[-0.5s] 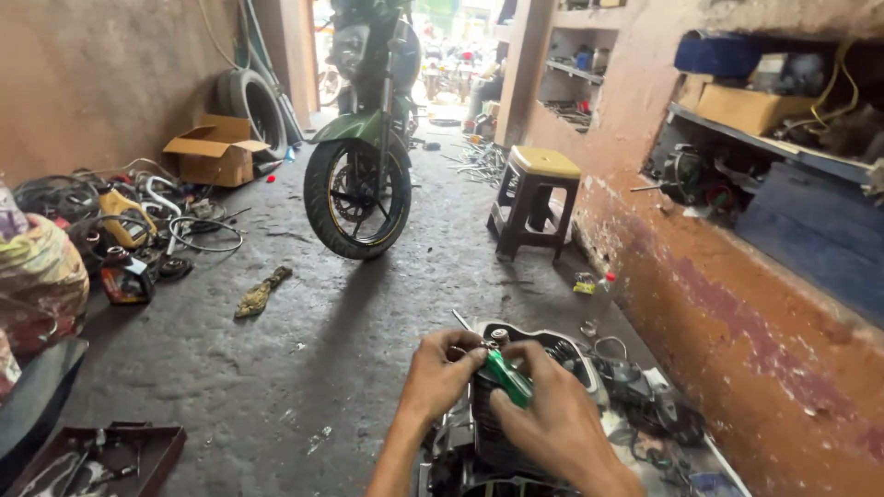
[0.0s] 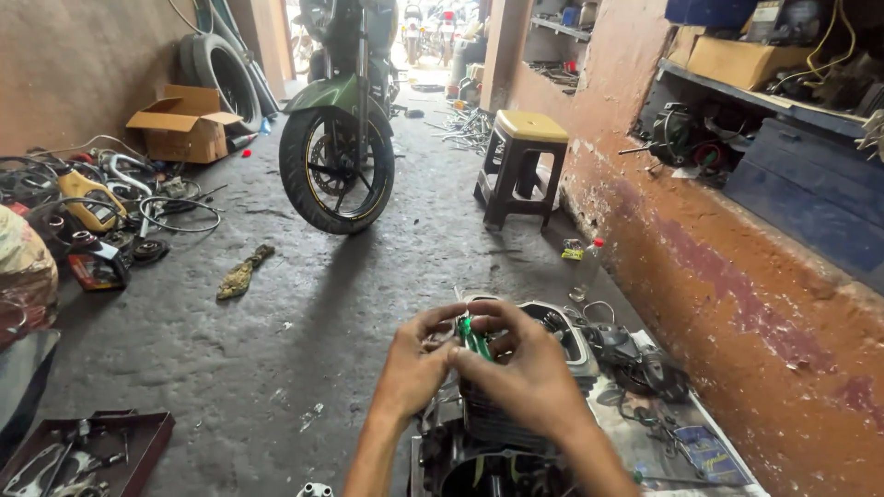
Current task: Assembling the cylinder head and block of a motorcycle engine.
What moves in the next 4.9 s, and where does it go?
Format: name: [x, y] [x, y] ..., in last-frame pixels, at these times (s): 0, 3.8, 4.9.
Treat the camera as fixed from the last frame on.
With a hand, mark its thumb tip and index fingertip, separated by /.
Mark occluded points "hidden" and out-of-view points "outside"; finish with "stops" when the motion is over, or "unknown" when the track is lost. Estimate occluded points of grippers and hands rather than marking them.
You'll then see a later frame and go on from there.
green-handled screwdriver: [470, 335] hidden [471, 282]
right hand: [456, 361]/[471, 301] outside outside

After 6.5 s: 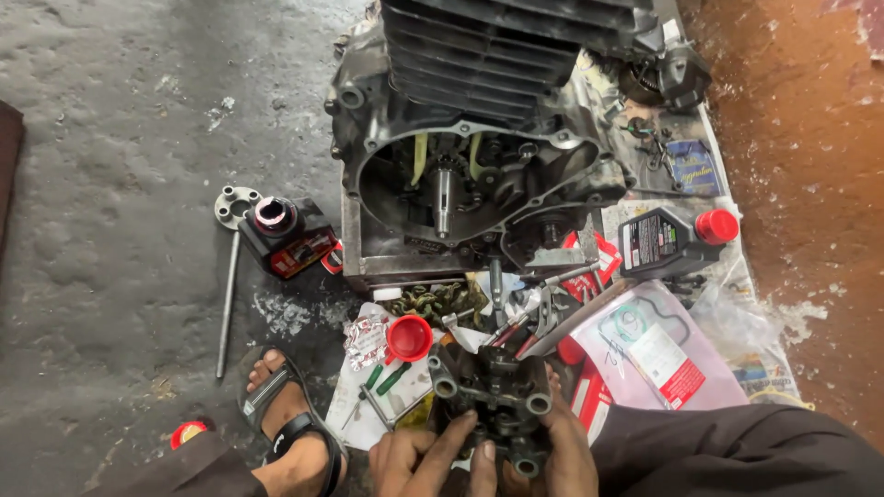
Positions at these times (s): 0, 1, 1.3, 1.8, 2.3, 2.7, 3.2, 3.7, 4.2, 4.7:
metal camshaft and rocker arm holder: [490, 407] [496, 413] [498, 416] [506, 408] [507, 410] [497, 414] [495, 414] [506, 412] [503, 419] [461, 405]
left hand: [487, 449]/[468, 417] [503, 468]/[486, 439] [506, 467]/[489, 439] [512, 466]/[485, 451] [494, 461]/[486, 446] [518, 476]/[494, 438] [512, 475]/[492, 447] [484, 472]/[460, 447] [424, 414]/[449, 394] [401, 421]/[428, 392]
right hand: [499, 431]/[540, 395] [501, 452]/[526, 400] [507, 485]/[536, 430] unknown

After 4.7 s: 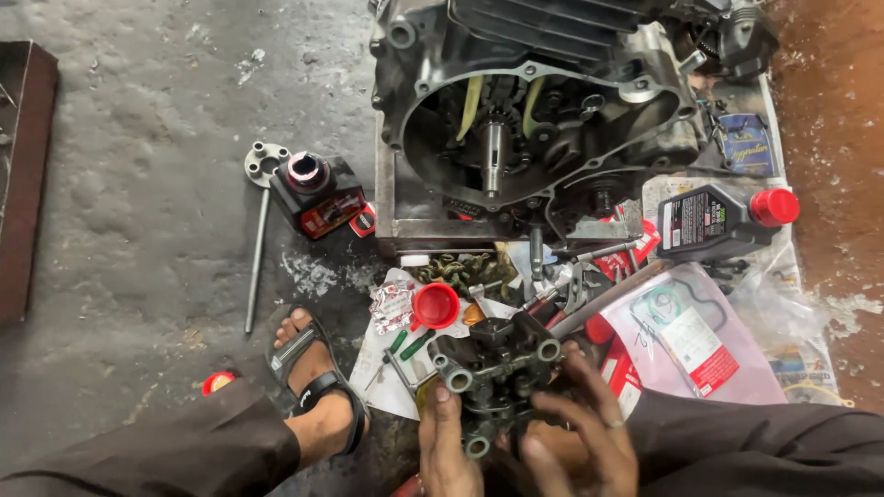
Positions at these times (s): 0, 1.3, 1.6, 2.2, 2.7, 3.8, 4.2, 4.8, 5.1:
left hand: [434, 390]/[460, 363] [439, 400]/[461, 380] [441, 399]/[463, 378] [438, 399]/[463, 377] [437, 398]/[467, 377] [430, 399]/[460, 376] [421, 391]/[452, 367] [486, 412]/[462, 393] [520, 418]/[497, 389]
right hand: [548, 428]/[558, 396] [512, 435]/[518, 414] [509, 434]/[518, 414] [510, 435]/[519, 413] [508, 438]/[517, 417] [503, 436]/[510, 420] [561, 414]/[567, 383] [563, 388]/[531, 369] [557, 397]/[533, 376]

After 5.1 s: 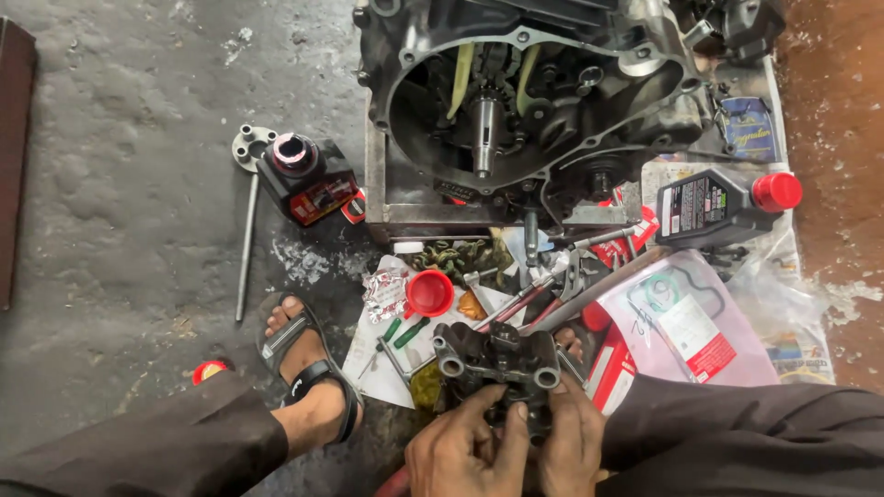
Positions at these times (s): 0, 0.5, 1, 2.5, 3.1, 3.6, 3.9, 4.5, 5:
metal camshaft and rocker arm holder: [497, 376] [505, 373] [500, 375] [500, 372] [498, 385] [486, 396] [475, 381] [512, 380] [516, 390]
left hand: [520, 413]/[496, 384] [515, 409]/[496, 380] [520, 412]/[502, 383] [518, 409]/[504, 391] [455, 406]/[428, 346] [454, 387]/[447, 361] [434, 369]/[428, 359] [472, 398]/[462, 356] [434, 380]/[463, 357]
right hand: [557, 390]/[532, 369] [565, 390]/[533, 367] [561, 387]/[531, 374] [561, 386]/[531, 371] [569, 340]/[549, 333] [541, 332]/[503, 337] [562, 384]/[505, 346] [570, 350]/[537, 351] [605, 361]/[559, 365]

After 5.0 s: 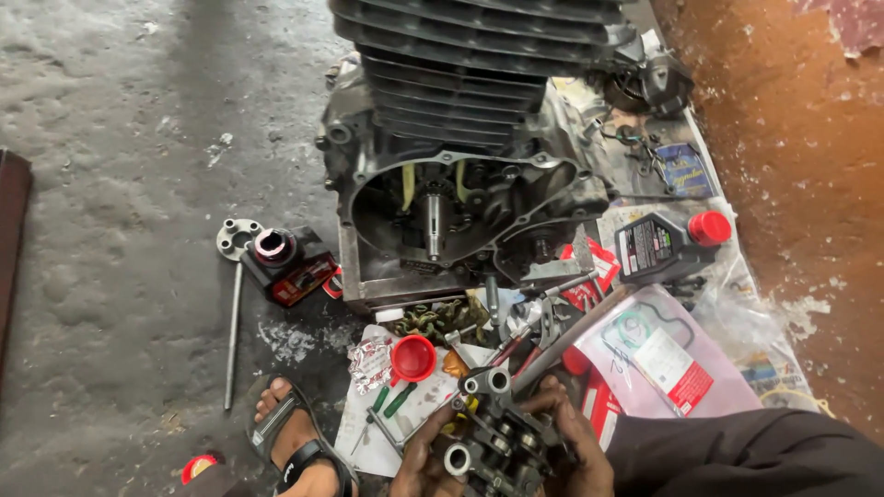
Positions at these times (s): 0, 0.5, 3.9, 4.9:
metal camshaft and rocker arm holder: [497, 438] [505, 436] hidden [477, 378]
left hand: [422, 437]/[449, 410] [462, 463]/[439, 403] unknown
right hand: [569, 398]/[530, 408] [578, 400]/[538, 403] [591, 16]/outside outside

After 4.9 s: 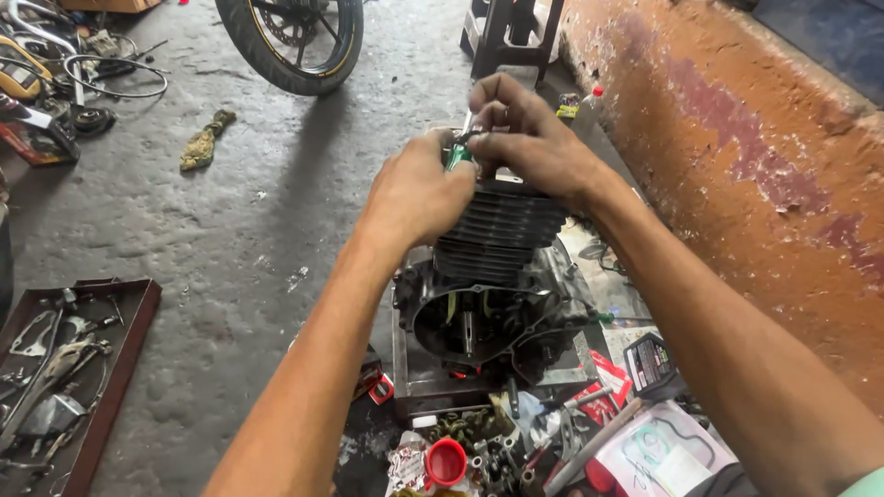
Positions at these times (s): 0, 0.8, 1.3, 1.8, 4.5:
green-handled screwdriver: [460, 150] [312, 409] outside outside hidden
metal camshaft and rocker arm holder: [500, 453] [500, 453] [500, 453] [497, 435] hidden
dark metal timing chain: [466, 135] [478, 145] hidden hidden [503, 139]
left hand: [466, 167]/[459, 141] [337, 428]/[309, 405] outside [491, 458]/[483, 425] unknown

